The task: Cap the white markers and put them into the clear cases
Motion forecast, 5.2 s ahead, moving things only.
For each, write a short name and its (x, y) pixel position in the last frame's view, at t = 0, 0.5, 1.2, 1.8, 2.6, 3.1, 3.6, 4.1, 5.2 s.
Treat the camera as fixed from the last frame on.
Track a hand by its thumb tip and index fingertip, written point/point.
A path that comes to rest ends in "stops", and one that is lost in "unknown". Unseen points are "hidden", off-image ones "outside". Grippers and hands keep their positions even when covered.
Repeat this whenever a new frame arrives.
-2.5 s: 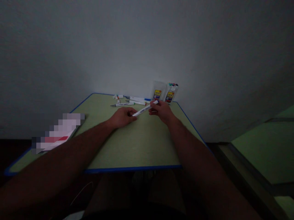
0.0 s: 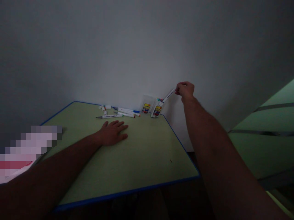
white marker with dark red ends: (170, 95) (164, 99) (159, 107) (159, 108) hidden hidden hidden hidden hidden
white marker with green end: (110, 116) (110, 116) (110, 116) (110, 116) (110, 116) (110, 116) (110, 116) (112, 117) (133, 122)
left hand: (127, 135)/(128, 126) (127, 135)/(128, 126) (127, 135)/(128, 126) (127, 135)/(128, 126) (127, 135)/(128, 126) (127, 135)/(127, 126) (123, 133)/(117, 124) (121, 133)/(113, 124) (118, 129)/(112, 125)
right hand: (178, 86)/(179, 84) (170, 92)/(170, 91) (161, 101)/(163, 101) (162, 101)/(163, 100) (163, 98)/(164, 97) (140, 113)/(140, 115) (126, 118)/(120, 114) (121, 120)/(117, 116) (138, 126)/(138, 126)

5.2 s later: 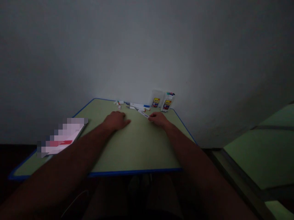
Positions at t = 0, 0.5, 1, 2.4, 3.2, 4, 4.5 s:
white marker cap with green end: (118, 103) (118, 103) hidden (128, 113) (128, 113) (131, 114) (132, 115)
left hand: (131, 121)/(125, 118) (116, 112)/(115, 110) (118, 107)/(117, 101) (127, 112)/(126, 110) (128, 113)/(127, 110) (131, 115)/(131, 112) (132, 116)/(131, 112)

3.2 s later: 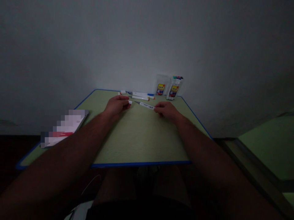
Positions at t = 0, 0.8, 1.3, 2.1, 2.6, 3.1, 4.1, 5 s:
white marker with green end: (147, 106) (146, 107) (146, 107) (155, 98) (157, 101) (156, 103) (154, 102) (154, 104)
white marker cap with green end: (130, 102) (133, 104) (133, 104) (131, 100) (130, 102) (133, 108) stops
left hand: (129, 102)/(128, 99) (132, 105)/(132, 101) (133, 105)/(133, 101) (131, 102)/(129, 99) (132, 105)/(133, 99) (135, 104)/(132, 103) stops
right hand: (154, 110)/(155, 110) (153, 111)/(154, 111) (153, 111)/(154, 111) (158, 104)/(158, 104) (158, 107)/(158, 104) (156, 107)/(156, 108) (153, 107)/(157, 108) (152, 107)/(155, 109)

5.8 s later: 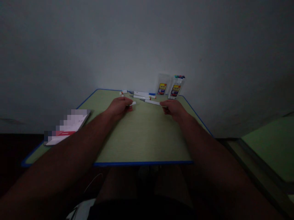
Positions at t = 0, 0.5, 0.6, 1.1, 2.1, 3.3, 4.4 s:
white marker with green end: (153, 103) (152, 105) (152, 105) (150, 106) stops
left hand: (133, 102)/(132, 102) (134, 103)/(133, 103) (135, 103)/(133, 103) (137, 105)/(135, 104) stops

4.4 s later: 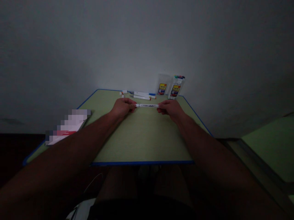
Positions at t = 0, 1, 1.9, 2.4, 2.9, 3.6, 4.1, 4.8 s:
white marker with green end: (148, 106) (150, 107) (152, 112) (152, 111) (157, 105) (155, 105) (151, 104) (151, 103)
white marker cap with green end: (137, 106) (138, 104) (142, 105) (142, 103) (164, 94) (166, 99) (162, 100) (162, 100)
left hand: (137, 106)/(136, 105) (138, 105)/(138, 103) (142, 105)/(143, 103) (142, 105)/(142, 100) (143, 108)/(144, 104) (144, 113)/(146, 110) (140, 109)/(142, 108) (139, 107)/(141, 105)
right hand: (158, 106)/(159, 106) (157, 107)/(158, 108) (151, 115)/(150, 111) (152, 113)/(150, 109) (154, 106)/(157, 104) (155, 104)/(157, 104) (162, 99)/(162, 100) (163, 99)/(164, 99)

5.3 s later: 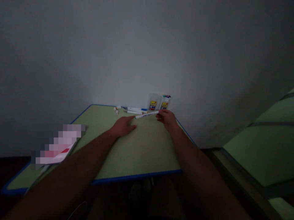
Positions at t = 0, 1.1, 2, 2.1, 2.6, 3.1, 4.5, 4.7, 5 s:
white marker with green end: (148, 114) (178, 89) (171, 94) (171, 95) (170, 100) (168, 103) (167, 104) hidden hidden
right hand: (158, 111)/(159, 111) (187, 79)/(188, 78) (175, 87)/(175, 86) (175, 87)/(175, 86) (172, 93)/(172, 92) (172, 95)/(172, 95) (170, 96)/(171, 96) (165, 97)/(165, 100) (152, 115)/(150, 115)

